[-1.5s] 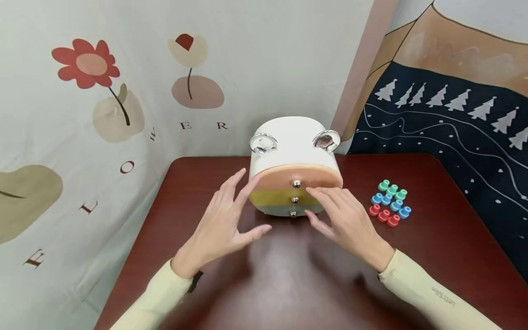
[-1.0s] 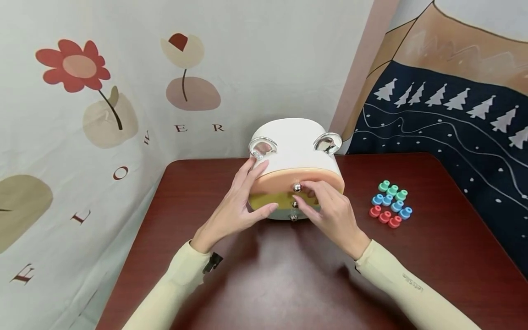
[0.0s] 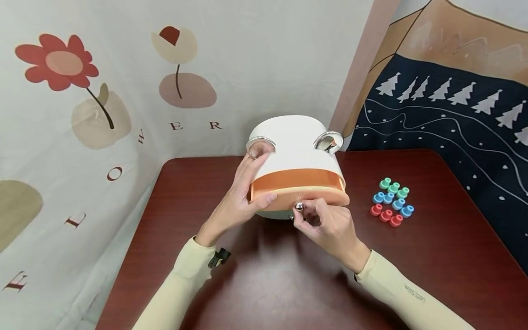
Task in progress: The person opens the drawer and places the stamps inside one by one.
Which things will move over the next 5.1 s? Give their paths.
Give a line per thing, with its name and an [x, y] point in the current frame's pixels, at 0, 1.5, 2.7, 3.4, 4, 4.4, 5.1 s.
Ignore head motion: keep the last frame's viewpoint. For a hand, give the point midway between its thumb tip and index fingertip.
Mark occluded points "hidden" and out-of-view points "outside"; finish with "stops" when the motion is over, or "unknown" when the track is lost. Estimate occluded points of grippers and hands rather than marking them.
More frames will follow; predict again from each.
peach drawer with silver knob: [299, 193] [300, 206] stops
small red stamp: [376, 210] [376, 210] [376, 210] [373, 209] [362, 214] [362, 209] [345, 191]
right hand: [293, 208] [351, 232] [372, 211] [369, 211] [360, 216] [362, 212] [343, 190]

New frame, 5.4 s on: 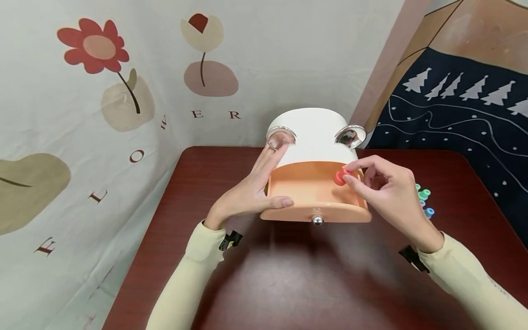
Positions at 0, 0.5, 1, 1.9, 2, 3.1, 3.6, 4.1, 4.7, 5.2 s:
small red stamp: [342, 176] [313, 182] [303, 187] stops
small red stamp: [405, 216] [405, 216] [405, 216] [405, 216] [405, 216] [405, 216] [406, 216] [403, 216] [394, 217] [393, 204]
right hand: [340, 177] [309, 184] [298, 187] [353, 173] [358, 174] [394, 209] [399, 214] [400, 216] [391, 218] [392, 203]

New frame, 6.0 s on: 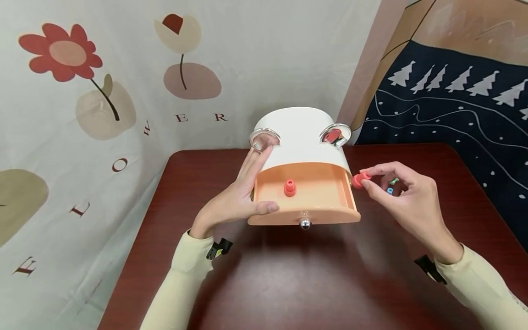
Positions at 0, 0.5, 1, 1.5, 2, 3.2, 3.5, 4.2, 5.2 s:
small red stamp: [361, 180] [325, 180] [308, 185] stops
small red stamp: [406, 216] [406, 216] [406, 216] [406, 216] [406, 216] [406, 216] [406, 216] [405, 218] [383, 222]
right hand: [359, 178] [321, 179] [304, 185] [304, 182] [340, 175] [387, 203] [391, 210] [401, 217] [380, 222]

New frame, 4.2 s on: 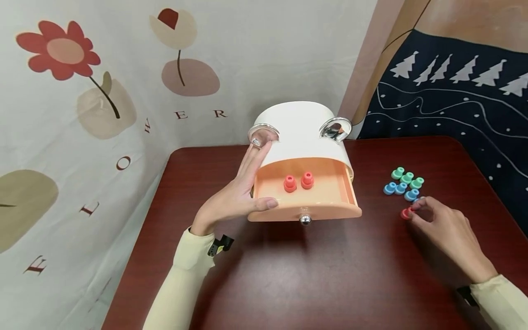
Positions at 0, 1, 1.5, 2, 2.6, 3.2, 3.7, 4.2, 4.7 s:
small red stamp: [408, 214] [384, 218] [376, 207] [372, 192] [359, 177] [329, 177] [311, 179] [307, 177] [307, 177]
right hand: [404, 212] [382, 217] [375, 206] [376, 192] [365, 174] [336, 175] [322, 178] [329, 175] [335, 205]

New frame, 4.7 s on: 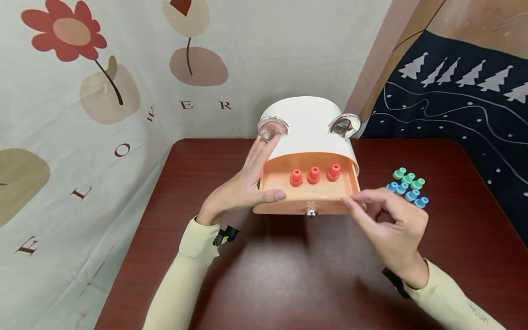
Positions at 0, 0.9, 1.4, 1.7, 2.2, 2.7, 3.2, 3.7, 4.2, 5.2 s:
peach drawer with silver knob: [310, 192] [310, 190] [307, 176] [307, 170] [308, 167] stops
yellow drawer with silver knob: hidden hidden hidden [296, 188] [296, 188] [296, 188] [304, 186] [305, 188] [308, 197] [311, 204]
left hand: [275, 160] [275, 159] [275, 159] [275, 155] [274, 152] [274, 148] [275, 147] [273, 148] [275, 148] [276, 144]
right hand: [345, 200] [306, 215] [302, 192] [302, 182] [302, 178] [298, 192] [297, 191] [295, 192] [299, 210] [302, 231]

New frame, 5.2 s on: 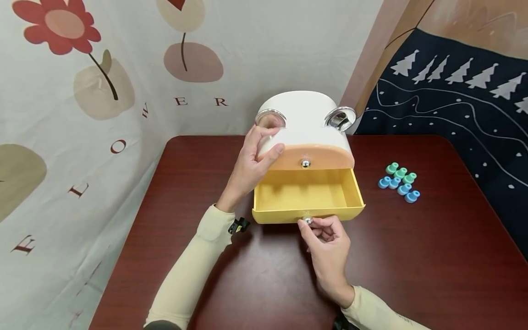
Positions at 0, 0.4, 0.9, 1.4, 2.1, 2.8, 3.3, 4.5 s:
small blue stamp: [412, 196] [412, 196] [412, 196] [412, 196] [412, 196] [412, 196] [413, 194] [397, 204]
right hand: [299, 224] [297, 227] [310, 223] [346, 209] [392, 176] [392, 186] [404, 192] [395, 204]

